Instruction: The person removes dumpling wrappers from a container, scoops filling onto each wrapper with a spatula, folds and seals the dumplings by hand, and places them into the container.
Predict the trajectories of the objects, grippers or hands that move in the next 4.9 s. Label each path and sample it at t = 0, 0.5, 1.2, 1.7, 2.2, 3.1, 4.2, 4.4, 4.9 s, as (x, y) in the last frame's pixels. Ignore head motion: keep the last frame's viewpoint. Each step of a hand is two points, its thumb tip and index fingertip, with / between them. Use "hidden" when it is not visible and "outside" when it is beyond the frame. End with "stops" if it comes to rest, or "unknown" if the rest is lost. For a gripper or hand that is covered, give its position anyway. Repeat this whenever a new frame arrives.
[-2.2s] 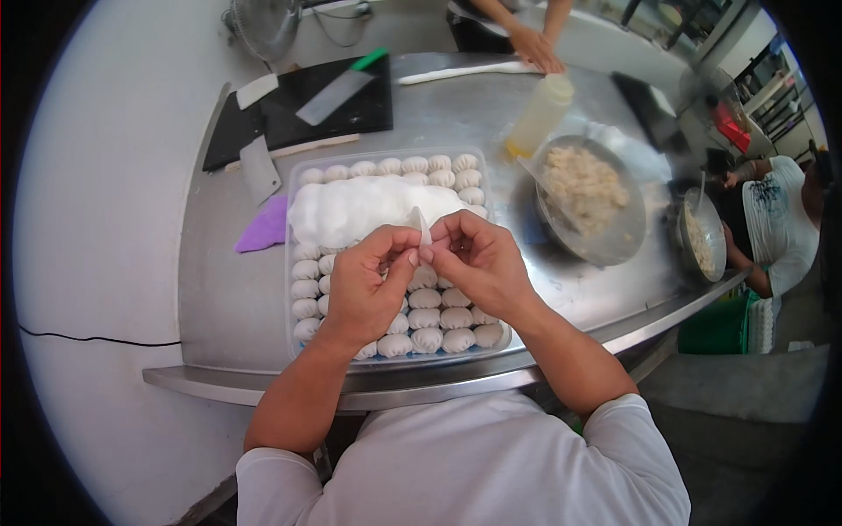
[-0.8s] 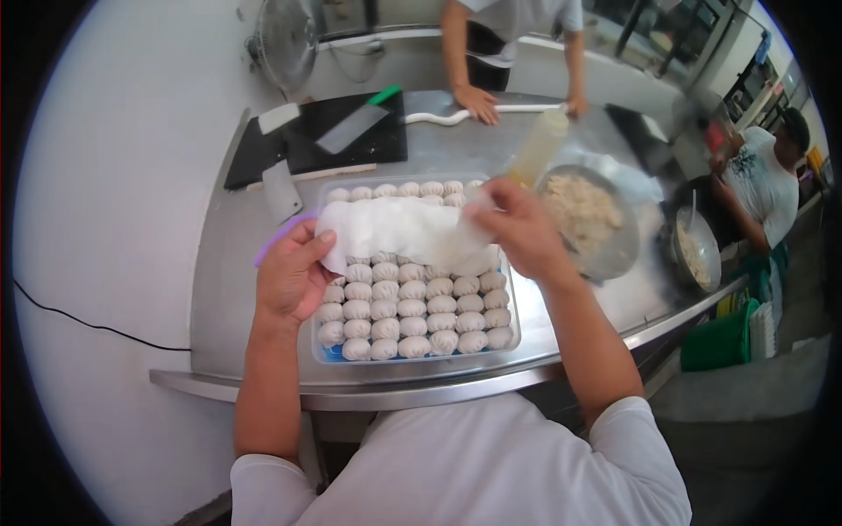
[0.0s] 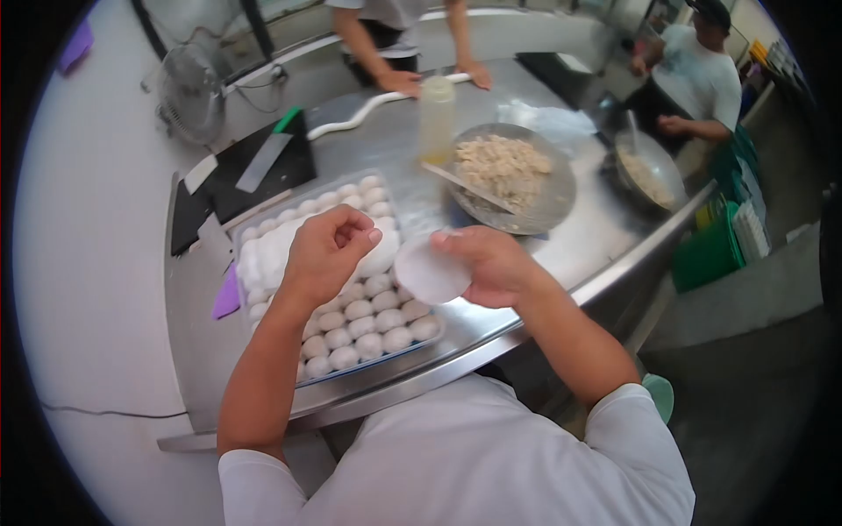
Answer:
white dumpling wrapper (dumpling): (432, 268) (587, 229) (586, 225) (580, 230) (572, 231) (576, 227) (573, 209) (572, 210) (579, 207)
metal spatula: (467, 188) (474, 206) (489, 211) (515, 230) (491, 218) (542, 242) (540, 222) (501, 212) (510, 220)
left hand: (376, 232)/(370, 230) (449, 191)/(465, 177) (491, 205)/(504, 197) (504, 226)/(514, 224) (485, 214)/(497, 207) (526, 242)/(545, 228) (520, 233)/(541, 213) (501, 218)/(519, 197) (501, 225)/(513, 210)
right hand: (440, 232)/(420, 241) (598, 201)/(581, 208) (602, 202)/(587, 206) (587, 204)/(574, 208) (580, 207)/(566, 211) (585, 206)/(567, 211) (591, 190)/(570, 190) (589, 190)/(569, 192) (597, 186)/(576, 190)

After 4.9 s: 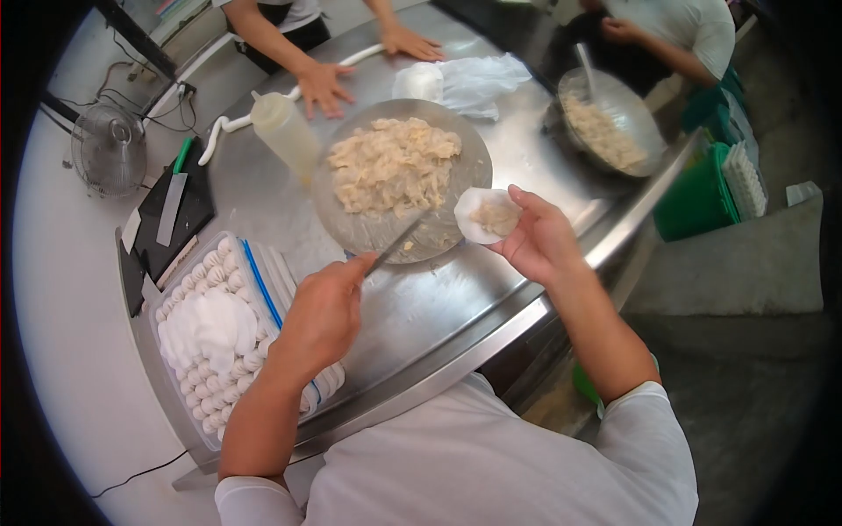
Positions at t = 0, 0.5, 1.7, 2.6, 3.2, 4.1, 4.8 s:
white dumpling wrapper (dumpling): (487, 216) (495, 216) (504, 217) (463, 240) (455, 240) (358, 365) (282, 503)
metal spatula: (396, 243) (383, 232) (362, 254) (420, 263) (366, 239) (347, 237) (347, 237)
left hand: (353, 286)/(372, 256) (346, 260)/(366, 241) (330, 266)/(325, 268) (362, 316)/(402, 270) (338, 258)/(349, 243) (387, 392)/(359, 324) (306, 510)/(275, 487)
right hand: (513, 183)/(483, 188) (522, 184)/(495, 188) (532, 188)/(505, 188) (488, 196)/(452, 199) (470, 220)/(449, 212) (397, 387)/(364, 332) (311, 509)/(300, 496)

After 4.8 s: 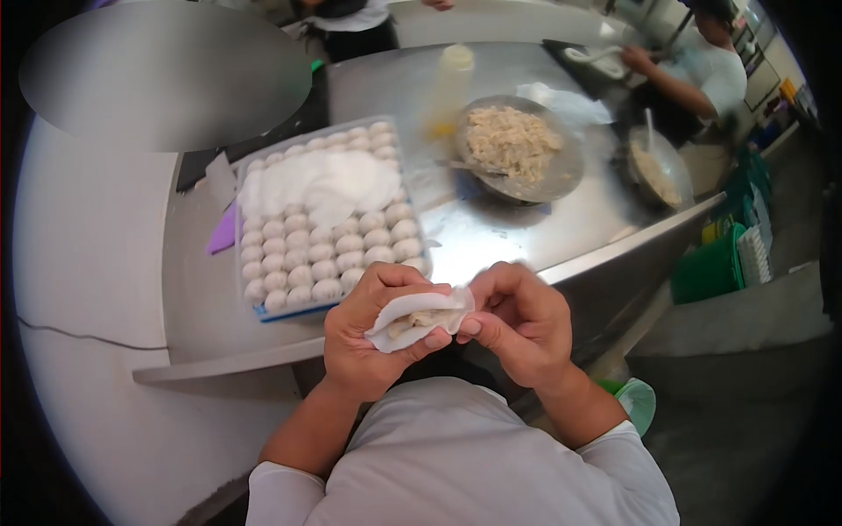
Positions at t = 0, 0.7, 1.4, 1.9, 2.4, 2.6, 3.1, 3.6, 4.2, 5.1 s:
white dumpling wrapper (dumpling): (418, 320) (247, 434) (221, 441) (233, 431) (263, 356) (279, 311) (256, 268) (257, 258) (431, 221) (530, 202)
left hand: (447, 332)/(434, 284) (281, 449)/(252, 421) (232, 455)/(212, 424) (241, 446)/(225, 408) (263, 364)/(253, 339) (270, 319)/(261, 297) (253, 277)/(248, 260) (252, 265)/(251, 254) (426, 186)/(422, 166) (530, 166)/(542, 203)
right hand: (466, 321)/(463, 297) (271, 438)/(262, 426) (250, 448)/(234, 441) (252, 433)/(235, 426) (278, 352)/(270, 333) (297, 313)/(285, 291) (265, 271)/(258, 247) (267, 259)/(264, 250) (444, 221)/(442, 209) (543, 212)/(546, 190)

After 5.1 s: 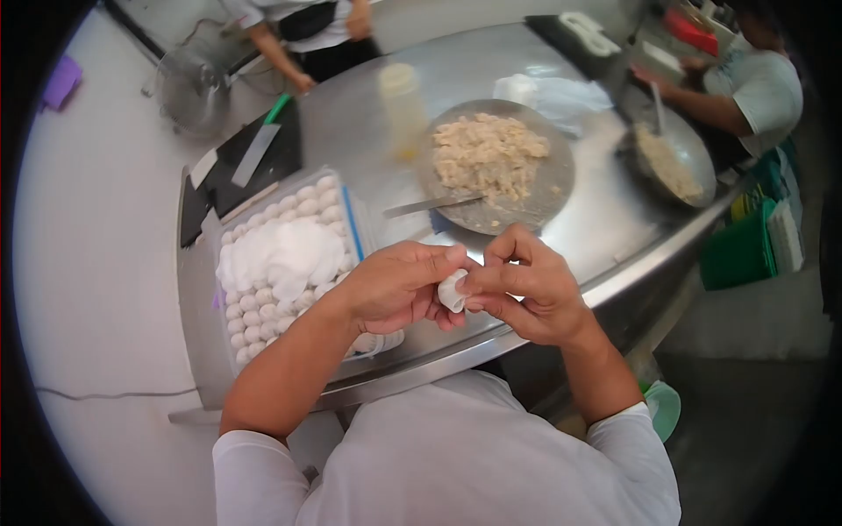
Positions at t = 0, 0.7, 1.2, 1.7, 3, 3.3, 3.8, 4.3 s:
white dumpling wrapper (dumpling): (454, 291) (287, 332) (204, 344) (183, 358) (214, 375) (230, 373) (241, 372) (241, 372)
left hand: (457, 240)/(485, 275) (283, 349)/(285, 312) (198, 357)/(194, 330) (181, 367)/(173, 347) (214, 385)/(205, 366) (230, 382)/(224, 365) (226, 385)/(219, 362) (220, 373)/(213, 350)
right hand: (471, 301)/(468, 280) (285, 318)/(306, 332) (197, 333)/(219, 342) (247, 358)/(208, 317) (251, 375)/(254, 365) (256, 369)/(247, 363) (253, 374)/(228, 349) (238, 364)/(218, 332)

